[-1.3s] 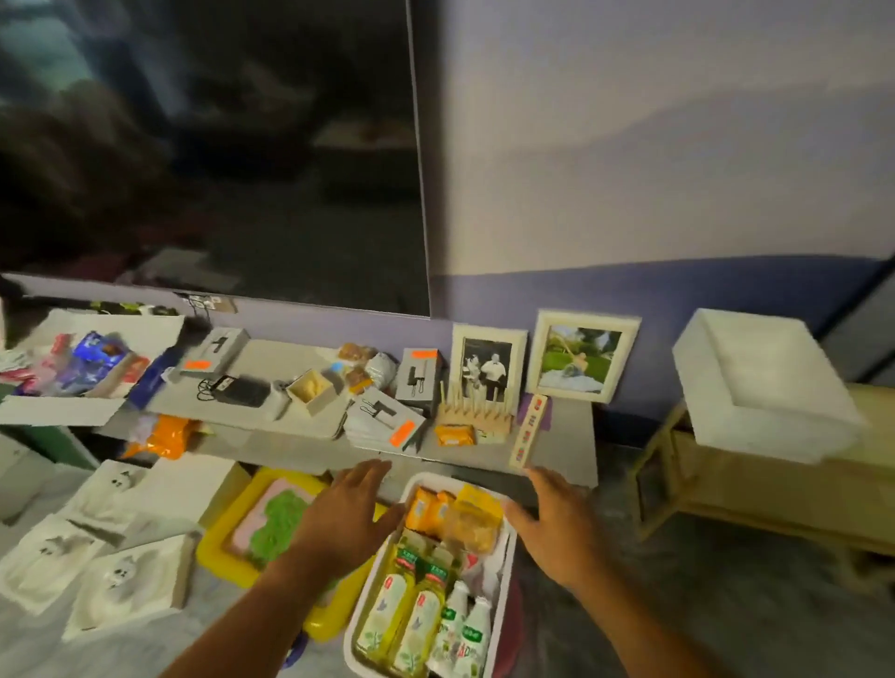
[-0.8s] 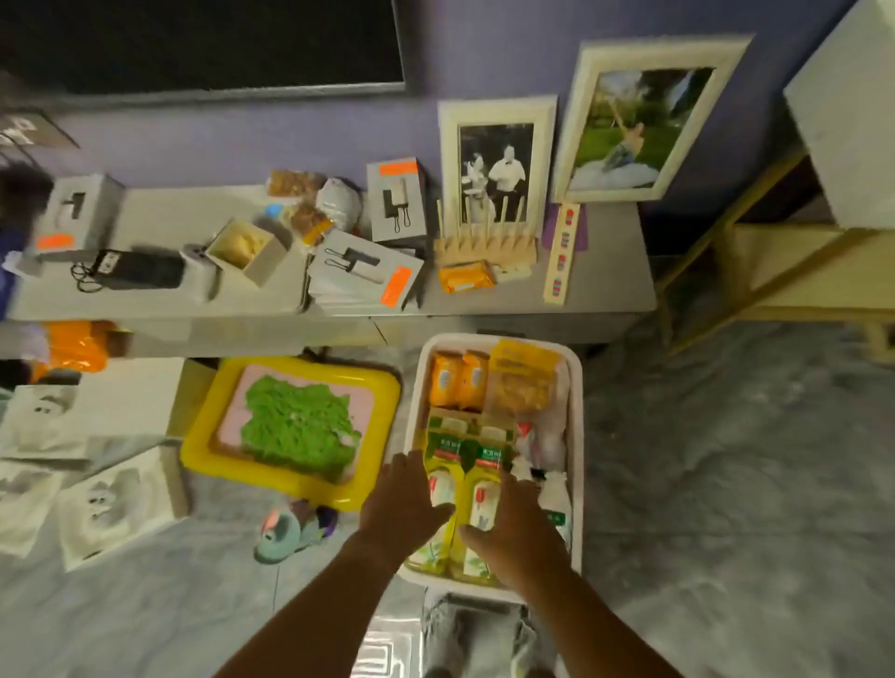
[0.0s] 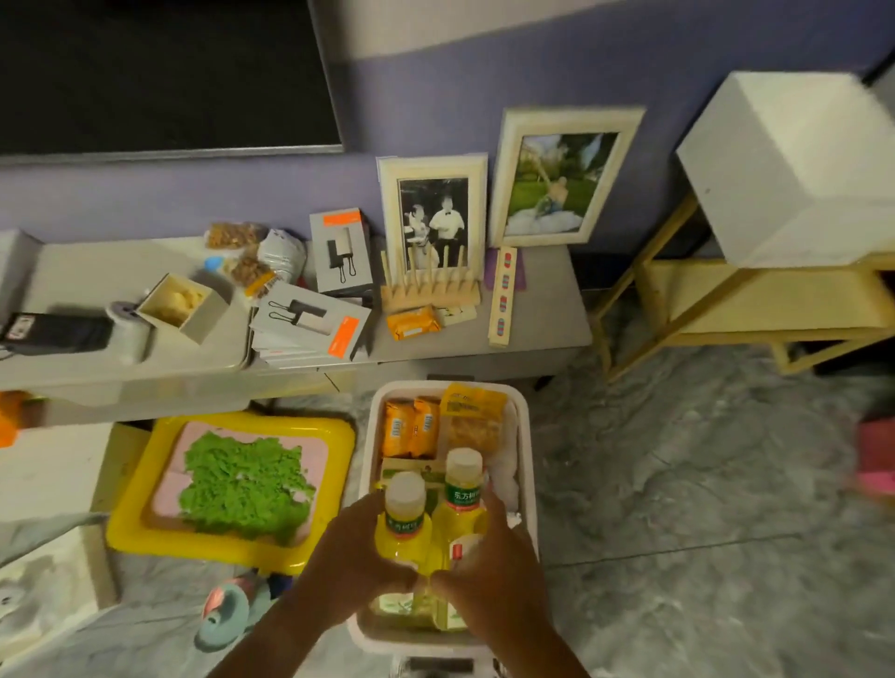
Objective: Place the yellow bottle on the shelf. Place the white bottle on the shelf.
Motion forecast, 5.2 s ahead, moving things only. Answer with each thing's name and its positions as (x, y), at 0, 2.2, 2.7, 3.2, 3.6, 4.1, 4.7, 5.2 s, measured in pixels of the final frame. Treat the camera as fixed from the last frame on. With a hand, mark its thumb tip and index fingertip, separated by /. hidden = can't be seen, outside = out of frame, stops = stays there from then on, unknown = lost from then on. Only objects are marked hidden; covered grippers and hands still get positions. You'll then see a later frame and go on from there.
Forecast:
yellow drink bottle with white cap: (401, 551) outside outside stops
yellow drink bottle with white cap: (460, 534) hidden outside outside stops
left hand: (431, 593)/(418, 497) outside outside outside outside outside outside/(638, 648) (475, 541)/(441, 485)

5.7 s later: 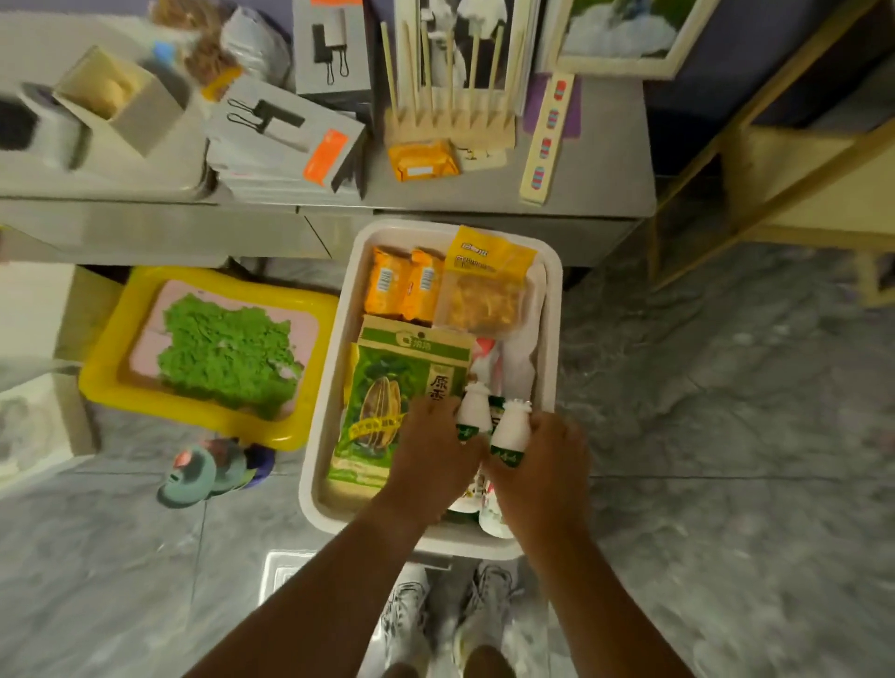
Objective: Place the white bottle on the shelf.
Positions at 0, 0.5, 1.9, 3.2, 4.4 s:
small white bottle with green label: (471, 440) (477, 456) hidden outside hidden
small white bottle with green label: (506, 459) (531, 480) hidden hidden hidden
left hand: (481, 437)/(469, 408) (505, 469)/(495, 430) unknown
right hand: (477, 443)/(525, 421) (500, 474)/(546, 439) unknown

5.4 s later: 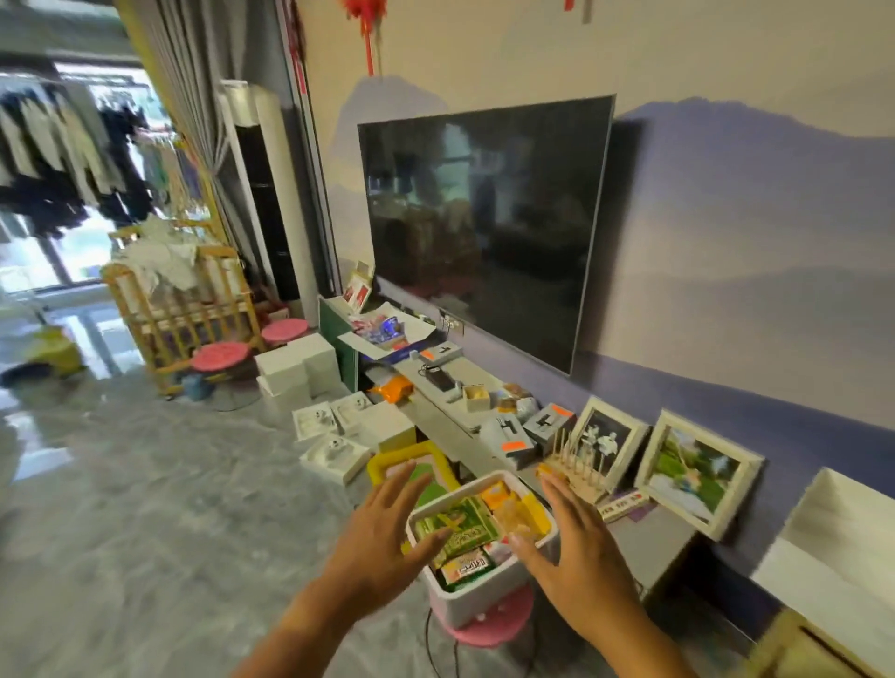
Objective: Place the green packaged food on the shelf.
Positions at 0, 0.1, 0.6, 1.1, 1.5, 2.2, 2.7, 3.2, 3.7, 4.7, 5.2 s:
green sunflower seed bag: (454, 528) (454, 528) (454, 528) (454, 528) (454, 528) (457, 521) (452, 504) (479, 460) (567, 403) outside outside
green-edged cracker packet: (466, 568) (466, 568) (466, 568) (466, 568) (466, 568) (467, 567) (461, 553) (506, 507) (615, 461) hidden hidden
left hand: (448, 528)/(431, 463) (425, 511)/(410, 453) (419, 439)/(416, 415) (460, 494)/(468, 473) (448, 539)/(458, 506) (442, 534)/(463, 503) (440, 519)/(460, 485) (465, 471)/(482, 440) (544, 420)/(572, 377) outside outside
right hand: (513, 535)/(542, 469) (493, 518)/(525, 461) (472, 464)/(502, 446) (475, 513)/(503, 506) (458, 553)/(490, 558) (444, 553)/(466, 553) (452, 549)/(483, 528) (493, 509)/(529, 492) (599, 479)/(650, 440) unknown

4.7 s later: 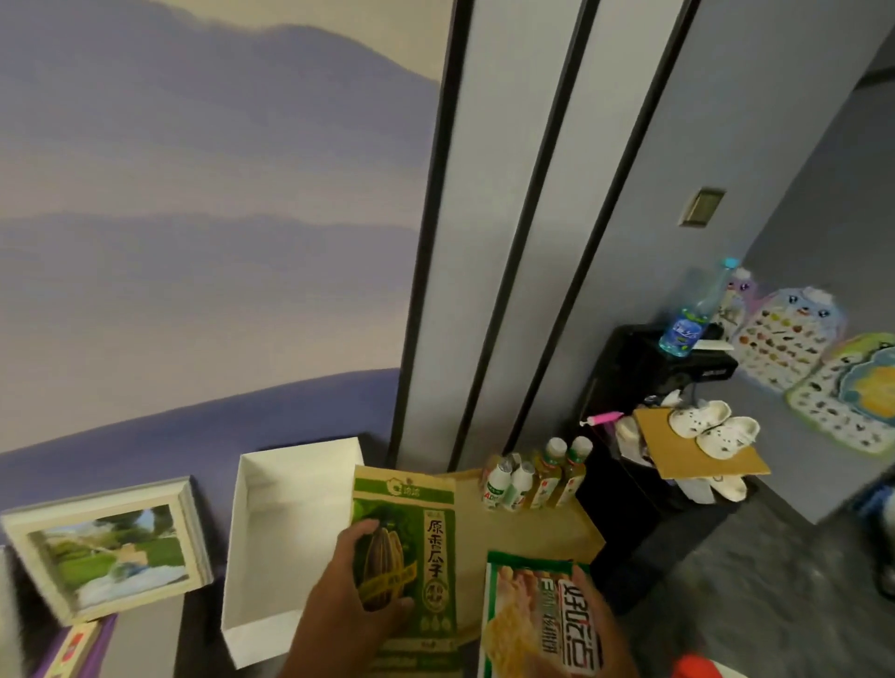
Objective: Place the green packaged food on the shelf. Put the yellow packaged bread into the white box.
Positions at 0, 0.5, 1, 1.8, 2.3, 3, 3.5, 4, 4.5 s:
green sunflower seed bag: (403, 566) (432, 518) (399, 532) (401, 521) stops
green-edged cracker packet: hidden hidden (455, 548) (452, 518) (459, 511) stops
left hand: (414, 607)/(380, 530) (458, 527)/(424, 481) (415, 527)/(396, 486) (445, 482)/(417, 459) (399, 447)/(354, 406) unknown

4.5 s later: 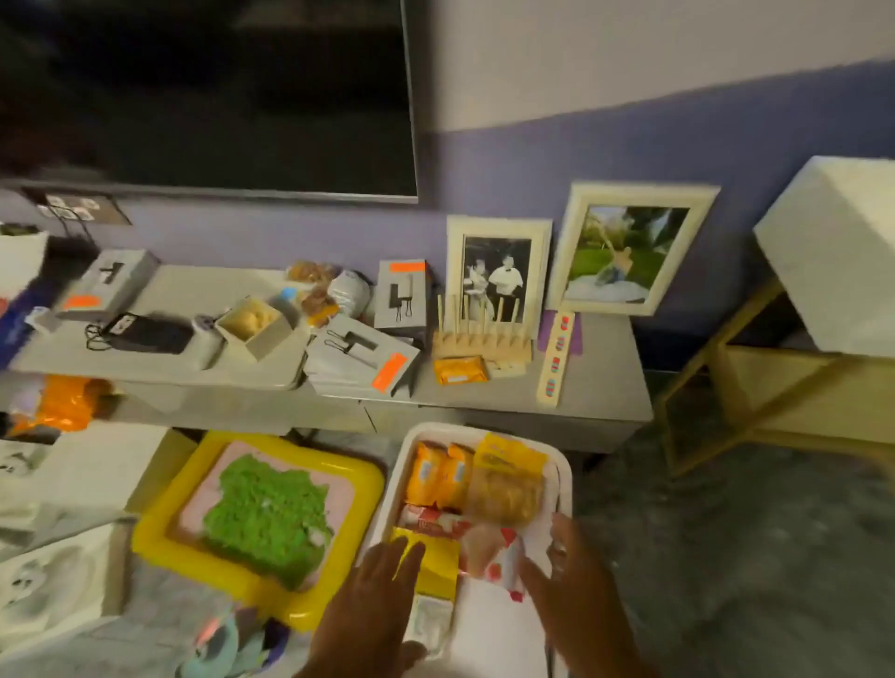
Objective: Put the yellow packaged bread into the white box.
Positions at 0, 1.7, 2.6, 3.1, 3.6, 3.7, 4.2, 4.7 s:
yellow packaged bread: (427, 587) hidden hidden hidden (854, 223) (852, 218) (858, 232) (858, 232)
yellow packaged bread: (505, 482) (869, 346) hidden hidden outside outside (889, 227) outside
right hand: (510, 546)/(539, 515) outside unknown

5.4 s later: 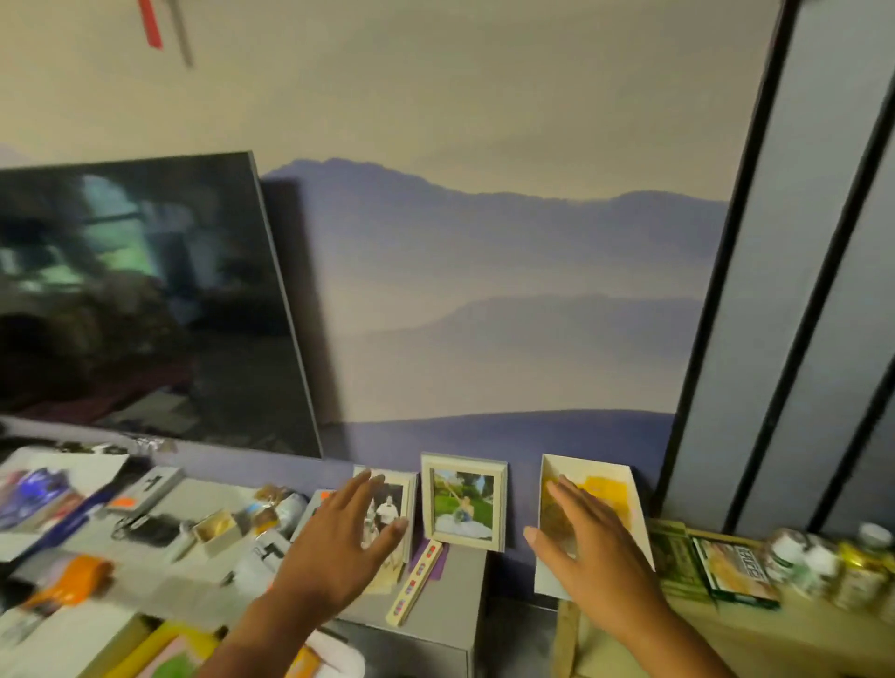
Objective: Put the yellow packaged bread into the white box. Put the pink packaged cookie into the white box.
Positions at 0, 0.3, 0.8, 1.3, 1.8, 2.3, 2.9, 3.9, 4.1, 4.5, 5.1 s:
pink wafer biscuit packet: hidden outside outside outside outside outside (435, 590) (599, 513) (591, 501) (588, 514) (585, 502)
left hand: (401, 515)/(380, 470) (106, 665)/(111, 585) outside outside/(106, 640) outside outside/(252, 636) (376, 621)/(421, 531) (582, 535)/(574, 489) (579, 516)/(567, 477) (586, 517)/(570, 482) (578, 479)/(562, 449)
right hand: (529, 528)/(550, 473) (259, 641)/(323, 545) outside/(102, 627) outside/(234, 649) outside outside/(262, 657) (425, 625)/(496, 569) (612, 533)/(634, 495) (605, 515)/(618, 482) (605, 524)/(616, 502) (603, 476)/(622, 470)

